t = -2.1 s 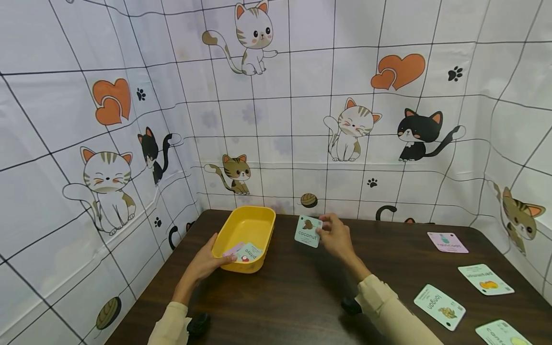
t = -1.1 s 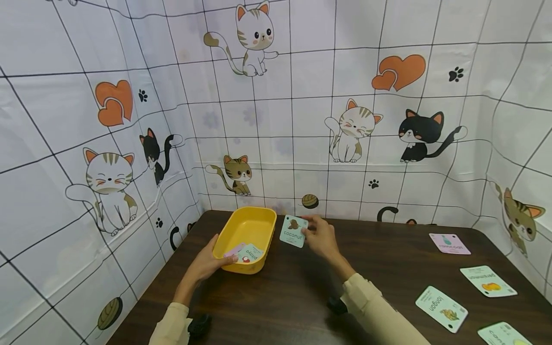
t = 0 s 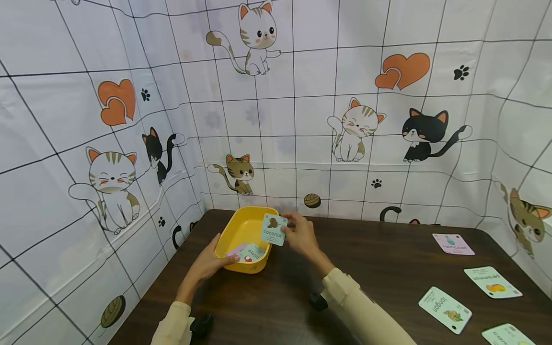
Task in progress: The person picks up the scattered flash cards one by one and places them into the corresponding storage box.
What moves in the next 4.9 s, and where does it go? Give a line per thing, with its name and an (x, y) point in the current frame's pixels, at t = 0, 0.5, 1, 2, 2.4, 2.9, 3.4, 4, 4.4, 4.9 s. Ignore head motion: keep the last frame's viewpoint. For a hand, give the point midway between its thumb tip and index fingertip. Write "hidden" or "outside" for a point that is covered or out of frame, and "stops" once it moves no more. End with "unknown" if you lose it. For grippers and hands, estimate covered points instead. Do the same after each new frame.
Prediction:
light green coconut flash card: (274, 229) (264, 234) (255, 238) (250, 252) stops
right hand: (284, 222) (274, 227) (265, 231) (265, 232) (270, 232) (291, 231) (337, 233) (380, 244) (396, 250) (414, 269)

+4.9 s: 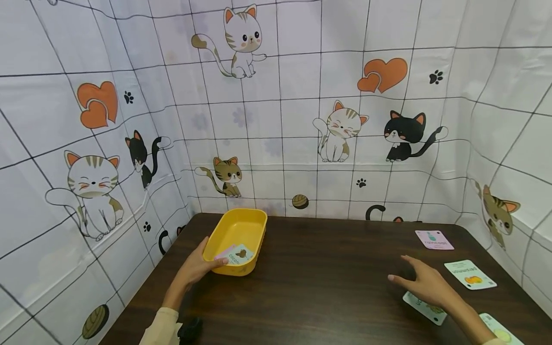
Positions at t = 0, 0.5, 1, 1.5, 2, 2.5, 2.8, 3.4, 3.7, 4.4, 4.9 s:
light green longan flash card: (425, 306) (425, 306) (426, 303) (428, 305) (421, 290) (406, 274) (395, 265) (376, 257) (366, 252) (346, 247) (335, 246)
right hand: (398, 265) (415, 281) (423, 291) (424, 294) (423, 275) (413, 260) (404, 252) (386, 246) (375, 242) (356, 239) (345, 236)

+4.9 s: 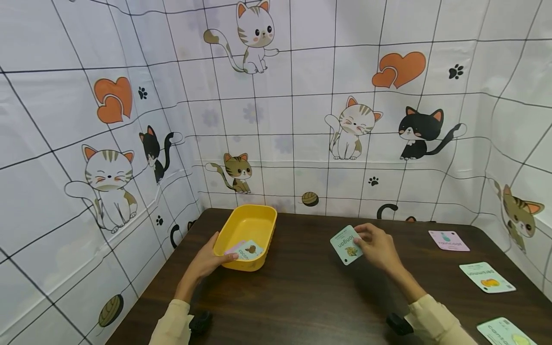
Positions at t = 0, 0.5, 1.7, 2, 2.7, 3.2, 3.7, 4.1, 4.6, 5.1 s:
light green longan flash card: (348, 244) (342, 244) (321, 241) (315, 238) (303, 237) (297, 236) (288, 234) (277, 229) (261, 230) (253, 233)
right hand: (357, 235) (350, 234) (330, 232) (324, 229) (311, 227) (305, 225) (295, 224) (284, 219) (268, 220) (259, 223)

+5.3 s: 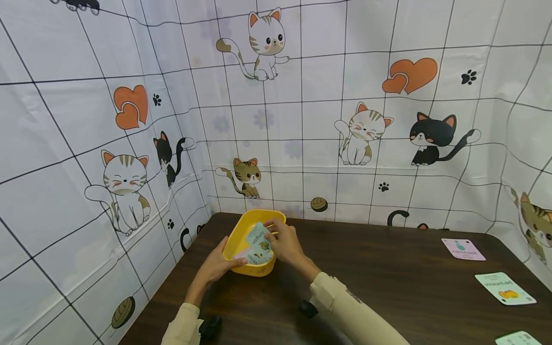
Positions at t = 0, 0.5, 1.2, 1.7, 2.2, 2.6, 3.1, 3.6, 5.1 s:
light green longan flash card: (260, 240) (256, 244) (254, 249) (257, 252) (259, 250) (257, 255) stops
right hand: (267, 230) (263, 235) (260, 240) (260, 241) (264, 240) (267, 239) (274, 240) (281, 241) (321, 234)

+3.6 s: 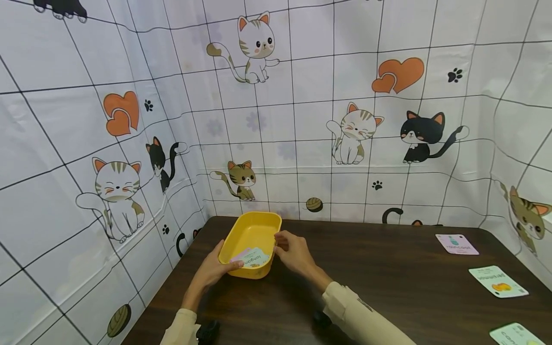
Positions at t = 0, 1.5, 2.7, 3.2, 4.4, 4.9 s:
right hand: (276, 242) (316, 234) (348, 229) (364, 226) (406, 228) (422, 228)

